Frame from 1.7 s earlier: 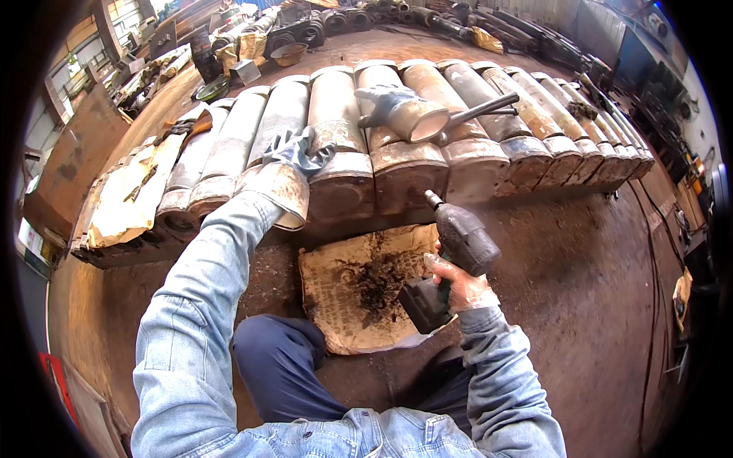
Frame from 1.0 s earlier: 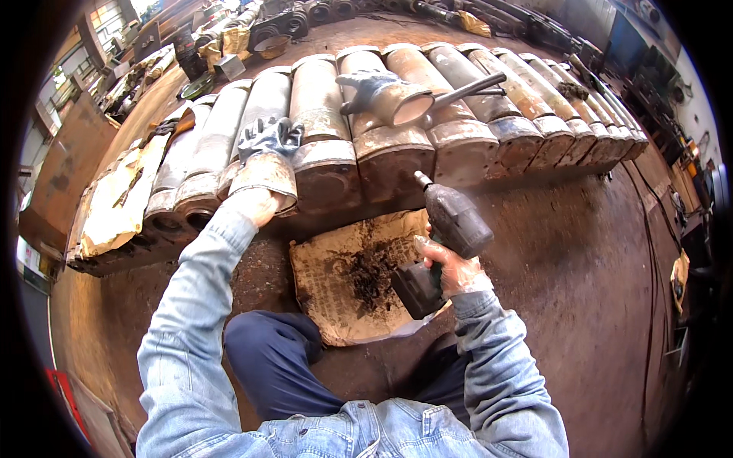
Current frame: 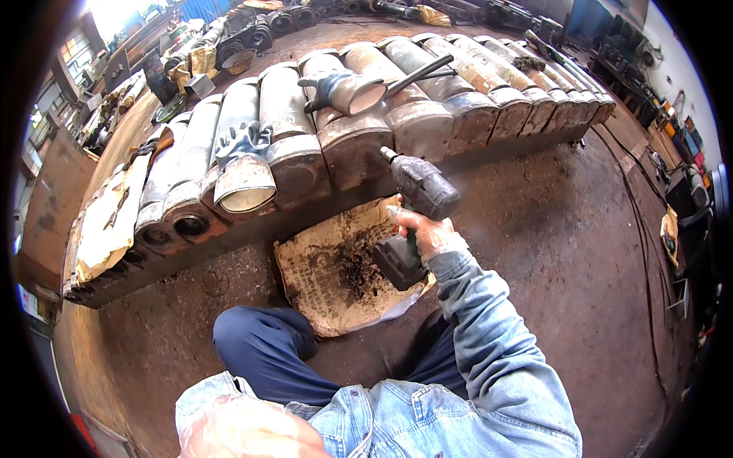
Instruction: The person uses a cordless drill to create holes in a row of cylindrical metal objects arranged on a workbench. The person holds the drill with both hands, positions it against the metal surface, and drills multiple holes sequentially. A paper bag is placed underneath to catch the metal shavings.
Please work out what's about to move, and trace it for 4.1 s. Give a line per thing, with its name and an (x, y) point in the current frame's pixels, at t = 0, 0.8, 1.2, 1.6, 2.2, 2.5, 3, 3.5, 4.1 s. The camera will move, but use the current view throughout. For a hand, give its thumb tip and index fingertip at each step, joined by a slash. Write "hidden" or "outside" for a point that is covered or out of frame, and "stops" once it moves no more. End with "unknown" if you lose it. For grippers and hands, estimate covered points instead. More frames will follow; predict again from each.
black cordless drill: (420, 197) (423, 196) (421, 197) (421, 196) (415, 195) (417, 192) (414, 186) (438, 192) (430, 195)
right hand: (394, 216)/(398, 206) (398, 216)/(399, 204) (396, 214)/(398, 203) (394, 216)/(395, 207) (387, 212)/(397, 214) (392, 206)/(405, 184) (392, 204)/(403, 186) (415, 210)/(414, 196) (411, 216)/(403, 202)

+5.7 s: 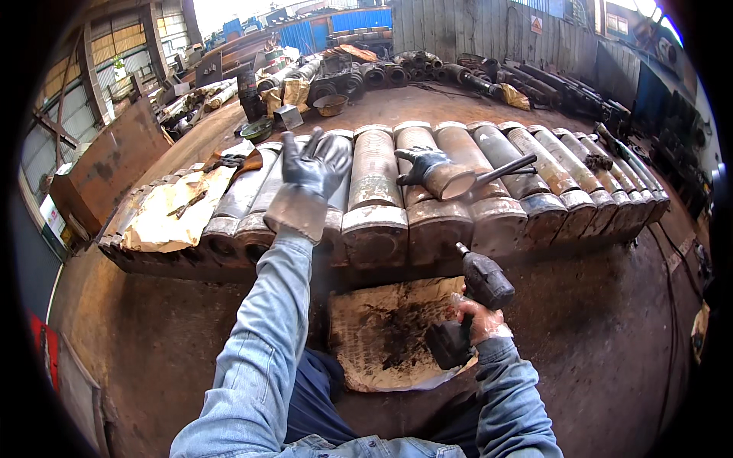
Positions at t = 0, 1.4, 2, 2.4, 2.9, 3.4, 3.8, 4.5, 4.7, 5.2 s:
black cordless drill: (482, 290) (484, 283) (482, 283) (474, 285) (477, 282) (481, 288) (468, 317) (457, 322) (455, 320) (451, 315)
left hand: (304, 152)/(326, 148) (342, 180)/(343, 168) (301, 179)/(356, 167) (317, 188)/(359, 181) (325, 194)/(382, 190) (363, 214)/(388, 217) (429, 261)/(438, 281) (421, 260)/(432, 270) (419, 260)/(431, 269) (413, 261)/(419, 266)
right hand: (461, 302)/(465, 292) (462, 284)/(464, 291) (467, 287)/(465, 294) (453, 292)/(456, 293) (459, 276)/(466, 257) (462, 296)/(473, 294) (442, 328)/(446, 315) (430, 339)/(432, 324) (429, 335)/(431, 322) (427, 330)/(430, 317)

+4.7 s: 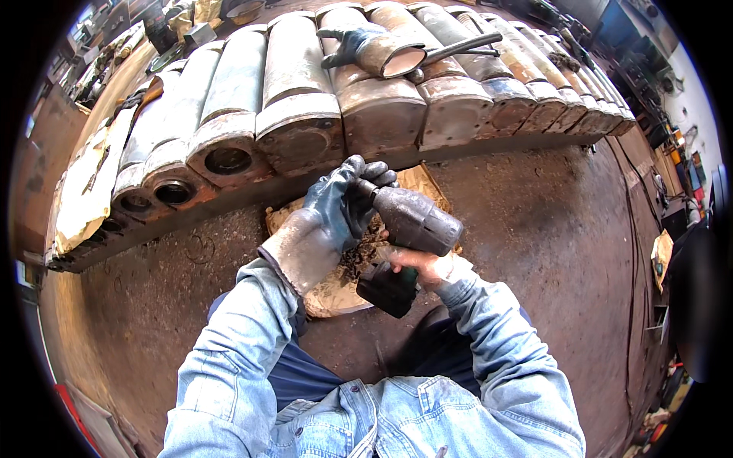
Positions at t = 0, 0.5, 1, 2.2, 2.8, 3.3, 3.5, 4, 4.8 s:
black cordless drill: (413, 230) (406, 225) (419, 197) (397, 192) (406, 193) (400, 235) (399, 235) (396, 229) (404, 212)
left hand: (355, 158)/(372, 168) (347, 161)/(356, 165) (360, 205)/(342, 179) (352, 195)/(340, 173) (347, 185)/(337, 173) (353, 165)/(366, 186) (349, 165)/(370, 177) (340, 160)/(354, 165) (331, 187)/(324, 186)
right hand: (385, 255)/(383, 236) (380, 248)/(380, 229) (395, 223)/(400, 226) (391, 201)/(400, 184) (401, 212)/(407, 192) (373, 258)/(374, 215) (374, 260)/(372, 219) (370, 251)/(369, 214) (379, 232)/(383, 188)

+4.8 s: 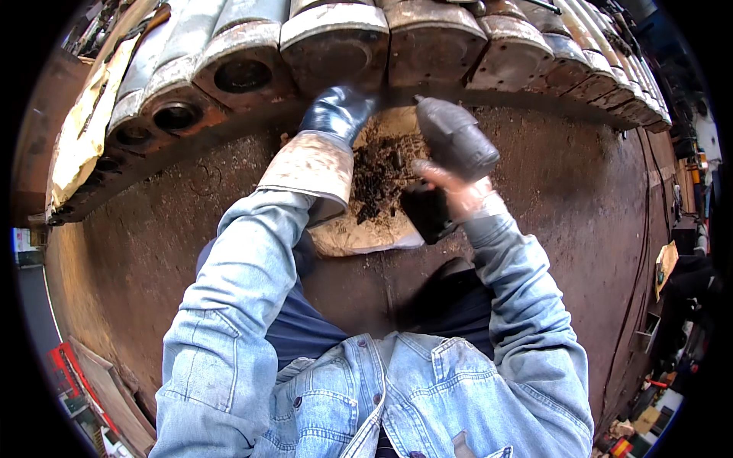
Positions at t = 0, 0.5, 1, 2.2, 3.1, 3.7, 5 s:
black cordless drill: (452, 151) (529, 183) (544, 190) (520, 178) (470, 172) (441, 133) (414, 116)
left hand: (365, 112)/(355, 111) (383, 176)/(369, 147) (390, 165)/(383, 147) (455, 79)/(477, 91) (411, 81)/(466, 94) (350, 81)/(374, 93) (176, 62)/(261, 34)
right hand: (421, 169)/(430, 120) (494, 212)/(494, 187) (501, 202)/(523, 175) (489, 203)/(495, 145) (439, 199)/(447, 144) (401, 158)/(413, 120) (413, 119)/(414, 111)

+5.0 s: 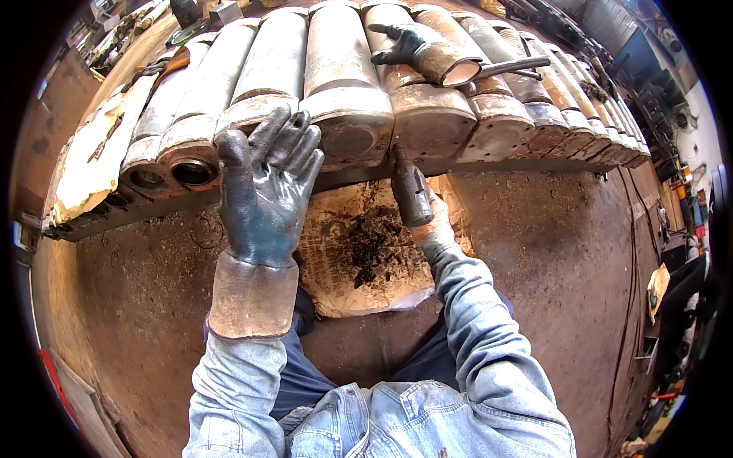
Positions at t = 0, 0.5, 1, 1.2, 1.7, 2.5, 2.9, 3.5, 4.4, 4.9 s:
black cordless drill: (410, 190) (410, 189) (438, 220) (443, 231) (458, 241) (441, 204) (434, 175) (424, 177) (417, 171) (438, 195)
left hand: (218, 136)/(288, 116) (269, 142)/(318, 132) (358, 152)/(369, 162) (386, 157)/(397, 180) (411, 164)/(435, 173) (380, 165)/(382, 162) (380, 172)/(364, 156) (374, 170)/(364, 152) (366, 173)/(363, 162) (375, 149)/(381, 162)
right hand: (409, 193)/(410, 185) (409, 198)/(413, 189) (413, 237)/(421, 206) (414, 250)/(421, 224) (426, 262)/(426, 243) (410, 223)/(417, 208) (400, 185)/(403, 178) (404, 185)/(410, 170) (419, 182)/(419, 172) (411, 209)/(421, 186)

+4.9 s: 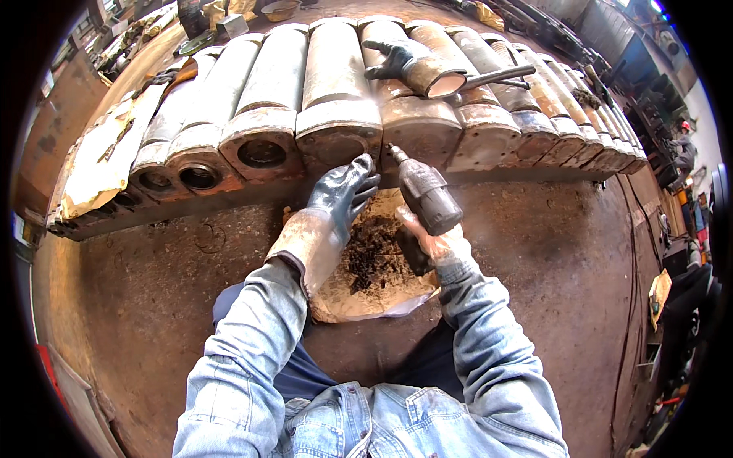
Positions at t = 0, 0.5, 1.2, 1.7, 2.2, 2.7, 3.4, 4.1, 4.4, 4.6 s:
black cordless drill: (426, 200) (443, 246) (441, 244) (432, 238) (416, 238) (401, 218) (403, 185) (386, 181) (388, 179) (382, 179)
left hand: (366, 157)/(373, 169) (401, 171)/(425, 186) (392, 170)/(412, 165) (371, 161)/(396, 161) (343, 175)/(350, 178) (341, 180)/(346, 177) (312, 186)/(324, 169) (197, 156)/(268, 132) (215, 154)/(277, 142) (230, 154)/(287, 148)
right hand: (400, 213)/(411, 193) (415, 270)/(420, 226) (411, 269)/(419, 219) (401, 265)/(407, 207) (381, 266)/(383, 207) (371, 237)/(378, 220) (374, 202)/(374, 196) (380, 194)/(378, 184) (383, 192)/(379, 184) (385, 181)/(381, 177)

